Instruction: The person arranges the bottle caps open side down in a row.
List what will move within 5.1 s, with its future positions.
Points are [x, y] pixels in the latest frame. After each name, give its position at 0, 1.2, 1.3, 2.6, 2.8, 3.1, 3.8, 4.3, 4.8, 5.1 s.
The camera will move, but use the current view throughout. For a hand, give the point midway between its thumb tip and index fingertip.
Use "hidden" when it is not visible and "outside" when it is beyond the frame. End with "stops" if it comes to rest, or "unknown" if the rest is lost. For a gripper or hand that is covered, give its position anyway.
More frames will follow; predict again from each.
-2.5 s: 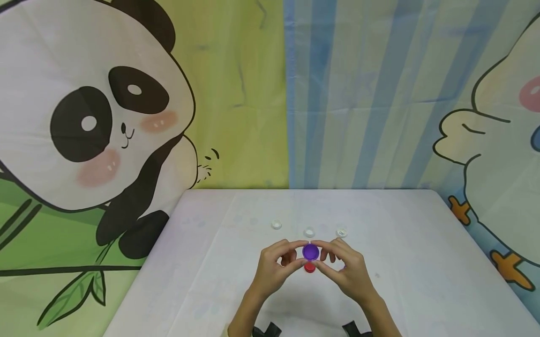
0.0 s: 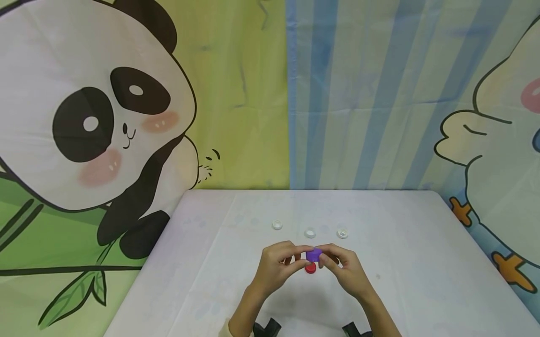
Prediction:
purple bottle cap: [313, 255] [314, 252] [314, 251] [279, 250] [273, 254] [271, 259] [272, 264] stops
left hand: [309, 258] [310, 256] [309, 255] [275, 253] [269, 257] [268, 263] [269, 267] [261, 261] [267, 224] [272, 222]
right hand: [315, 256] [315, 255] [314, 254] [278, 252] [273, 256] [272, 262] [272, 266] [277, 257] [283, 224] [280, 225]

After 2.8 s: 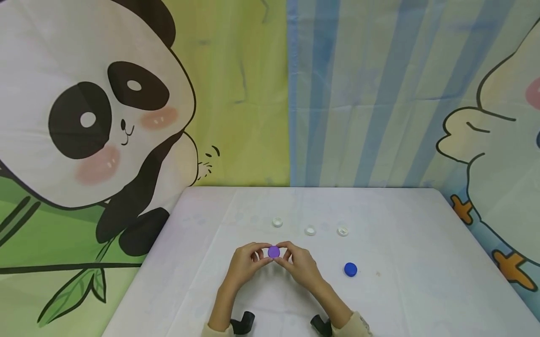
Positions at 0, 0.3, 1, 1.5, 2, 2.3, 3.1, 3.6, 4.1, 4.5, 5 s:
purple bottle cap: [273, 252] [272, 257] [272, 262] stops
white bottle cap with blue logo: [277, 223] [277, 223] [277, 223] [277, 223] [277, 223] [277, 223] [278, 224] [284, 217] [300, 243] [304, 258] [309, 258]
left hand: [270, 255] [268, 261] [269, 265] [261, 259] [267, 222] [272, 220] [275, 226] [281, 219] [296, 246] [298, 261] [303, 261]
right hand: [273, 254] [272, 260] [272, 264] [277, 255] [283, 222] [281, 223] [280, 226] [286, 220] [302, 247] [306, 262] [311, 262]

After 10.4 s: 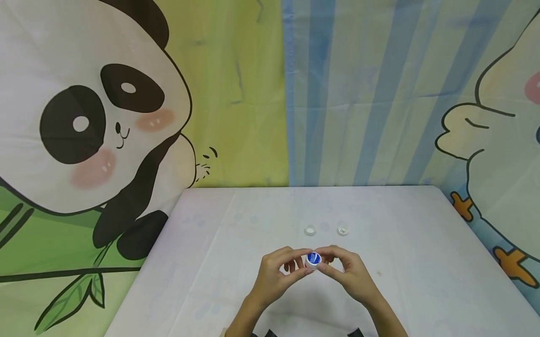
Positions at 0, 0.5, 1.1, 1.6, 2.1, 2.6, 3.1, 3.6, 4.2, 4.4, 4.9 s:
white bottle cap with blue logo: [314, 259] [312, 257] [304, 248] [285, 222] [278, 221] [278, 230] stops
left hand: [309, 263] [306, 260] [299, 253] [281, 227] [274, 224] [275, 232] [276, 233] [279, 227] [305, 226] [306, 229] [307, 231]
right hand: [315, 262] [314, 261] [306, 252] [285, 226] [277, 223] [279, 232] [279, 233] [286, 228] [311, 228] [313, 230] [312, 233]

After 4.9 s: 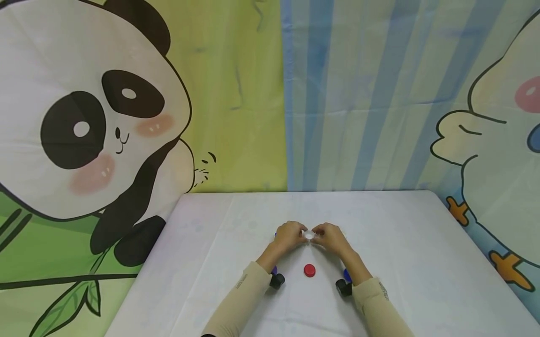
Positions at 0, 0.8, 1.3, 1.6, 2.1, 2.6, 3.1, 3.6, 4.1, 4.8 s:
plain white bottle cap: [309, 235] [312, 225] [317, 245] [316, 252] [315, 254] [314, 255] [313, 255] [308, 247] [313, 253] [315, 255]
left hand: [306, 236] [308, 228] [312, 247] [311, 254] [306, 254] [307, 256] [309, 257] [303, 251] [307, 255] [309, 259]
right hand: [311, 237] [314, 229] [319, 248] [318, 256] stops

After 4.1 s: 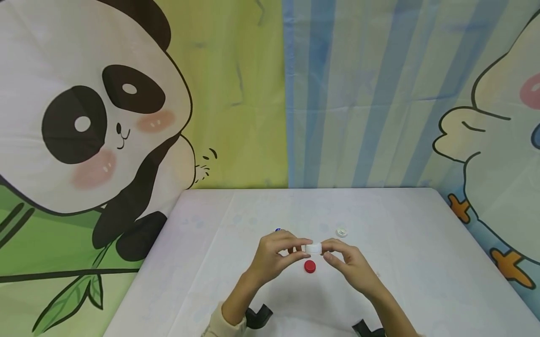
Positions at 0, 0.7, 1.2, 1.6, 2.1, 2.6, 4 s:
plain white bottle cap: [314, 249] [315, 251] [314, 248] [312, 248] [314, 237] [315, 218] [310, 235]
left hand: [308, 251] [310, 255] [306, 253] [306, 253] [309, 240] [310, 221] [307, 235]
right hand: [317, 255] [317, 254] [316, 253] [313, 253] [316, 241] [316, 223] [311, 238]

